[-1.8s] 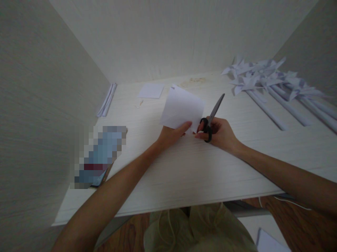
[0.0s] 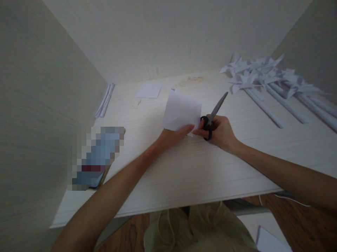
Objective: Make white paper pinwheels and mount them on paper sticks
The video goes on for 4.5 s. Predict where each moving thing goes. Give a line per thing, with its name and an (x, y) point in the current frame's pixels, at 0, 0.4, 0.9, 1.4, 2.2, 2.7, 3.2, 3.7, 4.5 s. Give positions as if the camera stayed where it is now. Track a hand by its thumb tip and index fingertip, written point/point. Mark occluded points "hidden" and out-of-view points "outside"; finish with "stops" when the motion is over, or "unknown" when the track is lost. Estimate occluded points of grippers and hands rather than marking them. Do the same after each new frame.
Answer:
white paper square with diagonal slits: (182, 112) (183, 116) (158, 106) (155, 107) (157, 106) (156, 106) (156, 106) (159, 106) (181, 115)
black-handled scissors: (211, 118) (210, 118) (202, 114) (195, 129) (194, 130) (194, 129) (194, 129) (201, 117) (212, 109)
right hand: (192, 134)/(203, 130) (194, 134)/(203, 131) (194, 129)/(198, 128) (192, 137)/(202, 140) (192, 138)/(202, 142) (192, 136)/(202, 141) (192, 137)/(202, 142) (193, 132)/(200, 131) (196, 124)/(203, 122)

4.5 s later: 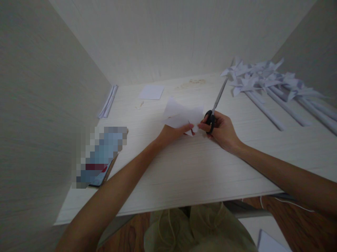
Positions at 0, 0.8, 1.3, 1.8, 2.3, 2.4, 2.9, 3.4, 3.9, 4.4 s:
white paper square with diagonal slits: (183, 116) (185, 116) (187, 117) (188, 115) (192, 112) (193, 114) (191, 118) (182, 110) (186, 113) (183, 111)
black-handled scissors: (213, 111) (213, 114) (216, 112) (218, 110) (228, 103) (228, 103) (225, 104) (223, 105) (223, 105) (213, 113)
left hand: (194, 125)/(194, 130) (194, 126)/(192, 129) (195, 123)/(192, 130) (177, 111)/(177, 114) (184, 121)/(184, 119) (187, 126)/(187, 122) (190, 127)/(190, 118) (185, 118)/(180, 107) (193, 125)/(190, 118) (192, 123)/(189, 125)
right hand: (198, 125)/(204, 123) (198, 128)/(205, 124) (199, 128)/(207, 124) (201, 125)/(208, 123) (209, 115)/(215, 115) (209, 115)/(215, 115) (207, 117)/(214, 117) (203, 118)/(210, 119) (203, 119)/(211, 118) (196, 129)/(203, 125)

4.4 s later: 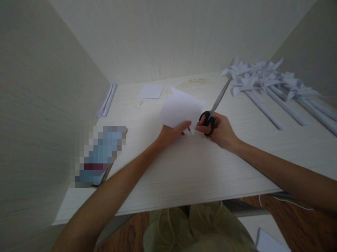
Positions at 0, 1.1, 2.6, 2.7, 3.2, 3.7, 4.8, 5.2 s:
white paper square with diagonal slits: (183, 111) (181, 110) (183, 110) (183, 110) (182, 111) (184, 110) (159, 104) (160, 104)
black-handled scissors: (212, 112) (209, 116) (212, 114) (212, 114) (211, 113) (212, 112) (196, 129) (196, 130)
left hand: (191, 122)/(189, 125) (190, 122)/(188, 127) (192, 124)/(191, 130) (192, 124)/(191, 130) (193, 124)/(191, 130) (193, 125)/(192, 131) (172, 109)/(174, 111) (174, 110)/(176, 113)
right hand: (196, 128)/(202, 124) (193, 138)/(199, 130) (194, 131)/(202, 126) (194, 131)/(202, 126) (194, 130)/(202, 126) (194, 129)/(203, 126) (194, 138)/(203, 145) (194, 137)/(202, 144)

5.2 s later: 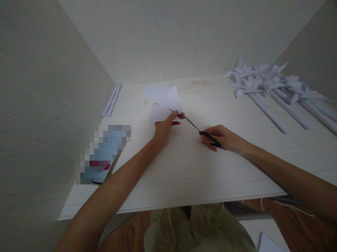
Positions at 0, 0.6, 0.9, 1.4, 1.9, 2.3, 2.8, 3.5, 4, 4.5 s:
black-handled scissors: (200, 131) (199, 131) (199, 131) (199, 131) (199, 131) (199, 131) (201, 128) (218, 110) (218, 112) (216, 113)
right hand: (198, 138)/(205, 145) (199, 138)/(205, 145) (198, 137)/(204, 145) (198, 137)/(204, 145) (198, 137)/(204, 145) (198, 138)/(204, 144) (199, 135)/(204, 141) (223, 118)/(225, 117) stops

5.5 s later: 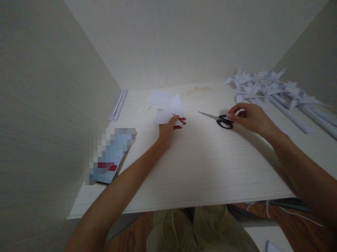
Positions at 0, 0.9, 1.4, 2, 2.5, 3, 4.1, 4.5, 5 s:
white paper square with diagonal slits: (169, 111) (183, 116) (185, 115) (183, 114) (181, 112) (183, 112) (186, 115) (189, 116) (192, 117)
left hand: (179, 115)/(180, 118) (190, 123)/(192, 130) (190, 124)/(190, 129) (185, 119)/(183, 118) (180, 115)/(176, 113) (182, 116)/(179, 114) (188, 120)/(185, 117) (190, 121)/(190, 120) (188, 121)/(189, 117)
right hand: (224, 118)/(228, 118) (195, 123)/(197, 128) (193, 131)/(193, 127) (192, 132)/(191, 130) (194, 130)/(196, 126) (192, 132)/(190, 127) (194, 123)/(196, 123) (196, 120)/(198, 121) (197, 118)/(200, 121)

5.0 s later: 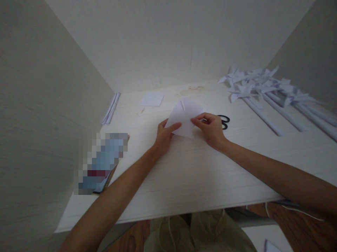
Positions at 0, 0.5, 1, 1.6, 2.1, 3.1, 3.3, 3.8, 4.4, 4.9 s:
white paper square with diagonal slits: (185, 119) (185, 124) (185, 126) (174, 118) (175, 119) (178, 117) (179, 117) (181, 118) stops
left hand: (181, 123)/(182, 119) (185, 126)/(183, 128) (185, 128)/(182, 126) (172, 117)/(170, 114) (174, 117)/(171, 116) (181, 120)/(179, 120) (183, 121)/(180, 120) (185, 122)/(181, 123) (185, 124)/(182, 126) (185, 124)/(183, 126)
right hand: (191, 120)/(194, 122) (190, 124)/(194, 125) (189, 126)/(192, 126) (185, 137)/(182, 124) (182, 139)/(182, 134) (186, 126)/(185, 125) (187, 125)/(186, 124) (187, 124)/(187, 125) stops

